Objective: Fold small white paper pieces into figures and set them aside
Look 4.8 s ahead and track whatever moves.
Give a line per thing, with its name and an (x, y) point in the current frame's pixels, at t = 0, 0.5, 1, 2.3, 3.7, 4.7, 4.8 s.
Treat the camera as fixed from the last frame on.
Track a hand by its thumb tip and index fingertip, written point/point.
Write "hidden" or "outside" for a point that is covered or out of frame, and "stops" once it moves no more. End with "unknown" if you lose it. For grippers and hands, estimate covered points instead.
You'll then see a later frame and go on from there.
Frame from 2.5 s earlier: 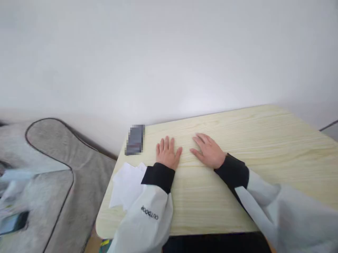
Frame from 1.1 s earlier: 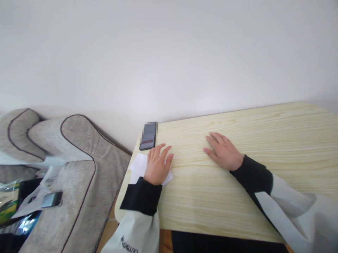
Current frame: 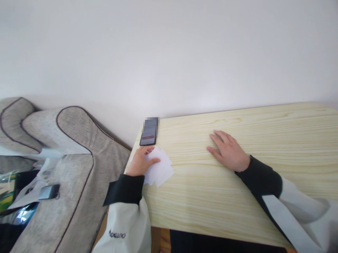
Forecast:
small white square paper: (150, 160) (152, 159) (160, 153) (201, 138) (208, 137) stops
left hand: (158, 159)/(154, 149) (156, 151)/(156, 149) (158, 144)/(158, 143) (191, 132)/(191, 131) (202, 138)/(197, 140) (199, 132)/(202, 135) (201, 135)/(201, 135)
right hand: (208, 147)/(210, 136) (208, 147)/(210, 135) (208, 147)/(210, 136) (210, 141)/(207, 134) (213, 139)/(212, 136) (214, 136)/(208, 136) (214, 136)/(208, 135)

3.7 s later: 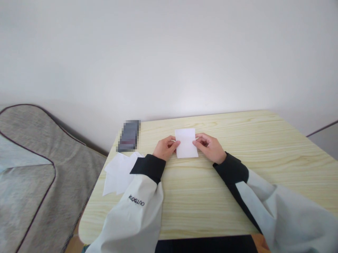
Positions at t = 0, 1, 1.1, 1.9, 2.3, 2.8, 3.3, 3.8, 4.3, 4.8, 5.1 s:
left hand: (183, 143)/(179, 144) (181, 136)/(183, 139) (182, 139)/(183, 139) (186, 143)/(184, 138) (185, 139)/(183, 136) (185, 135)/(184, 134) (185, 136)/(184, 136) (185, 137)/(184, 137) (186, 137)/(184, 138) (189, 140)/(187, 141) (188, 141)/(187, 142)
right hand: (194, 143)/(192, 140) (194, 140)/(189, 140) (194, 140)/(189, 140) (192, 140)/(190, 138) (193, 140)/(190, 136) (191, 135)/(190, 134) (191, 137)/(190, 135) (191, 137)/(190, 136) (191, 138)/(190, 137) (189, 141)/(189, 141) (190, 141)/(190, 143)

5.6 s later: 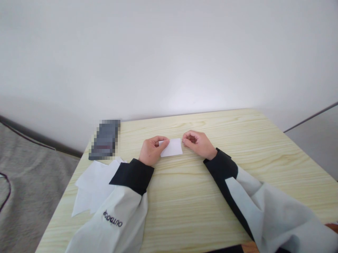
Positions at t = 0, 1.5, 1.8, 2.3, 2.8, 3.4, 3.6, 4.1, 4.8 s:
small white square paper: (171, 147) (176, 150) (175, 152) (174, 151) (175, 151) (181, 150) (180, 151) (180, 152) (180, 149)
left hand: (171, 141)/(169, 143) (168, 143)/(173, 145) (175, 145)/(175, 147) (172, 144)/(172, 145) (172, 144)/(172, 145) (169, 144)/(172, 144) (174, 146)/(174, 145) (173, 146)/(173, 147) (176, 151)/(178, 145)
right hand: (183, 141)/(184, 143) (179, 143)/(179, 146) (179, 145)/(177, 147) (181, 143)/(177, 145) (180, 143)/(178, 146) (186, 142)/(184, 145) (185, 143)/(183, 146) (188, 143)/(184, 145) (183, 143)/(184, 141)

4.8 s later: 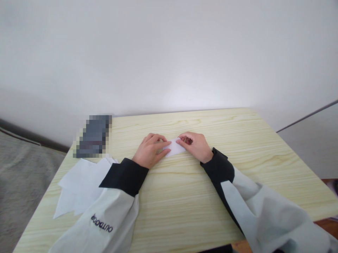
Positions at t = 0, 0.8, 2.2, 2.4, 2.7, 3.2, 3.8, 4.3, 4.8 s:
small white square paper: (174, 148) (171, 149) (171, 149) (171, 149) (170, 150) (170, 155) (171, 158) (169, 157) (171, 159)
left hand: (169, 150)/(171, 143) (169, 150)/(171, 141) (169, 149)/(171, 141) (168, 149)/(170, 142) (169, 150)/(170, 143) (170, 147)/(170, 148) (171, 149)/(171, 151) (169, 147)/(167, 151) (170, 150)/(171, 153)
right hand: (177, 141)/(178, 140) (181, 146)/(173, 144) (176, 146)/(174, 143) (177, 143)/(174, 143) (177, 145)/(176, 144) (176, 148)/(176, 149) (175, 151)/(175, 152) (181, 152)/(179, 154) (175, 152)/(177, 155)

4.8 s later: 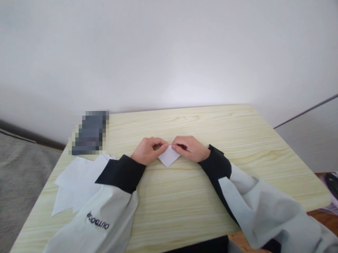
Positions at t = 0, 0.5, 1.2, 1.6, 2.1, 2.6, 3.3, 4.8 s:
small white square paper: (169, 155) (170, 156) (167, 153) (171, 152) (171, 150) (172, 141) (170, 135) (171, 134)
left hand: (168, 146)/(168, 149) (165, 144)/(167, 149) (166, 144)/(166, 150) (166, 145)/(169, 147) (165, 145)/(170, 145) stops
right hand: (173, 148)/(175, 152) (175, 147)/(178, 152) (180, 146)/(179, 150) (176, 142)/(176, 145) (177, 141)/(176, 143) (174, 148)/(172, 144) (176, 139)/(174, 140) (176, 136)/(180, 138)

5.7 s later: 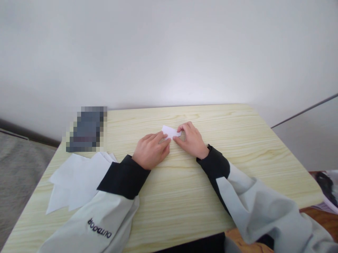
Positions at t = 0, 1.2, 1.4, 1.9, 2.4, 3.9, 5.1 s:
small white square paper: (170, 132) (172, 133) (172, 133) (172, 134) (170, 136) (170, 143) (169, 145)
right hand: (176, 137)/(178, 132) (176, 137)/(177, 131) (176, 137)/(177, 130) (181, 136)/(175, 128) (173, 137)/(173, 127) (174, 133)/(173, 136) (173, 141)/(169, 141)

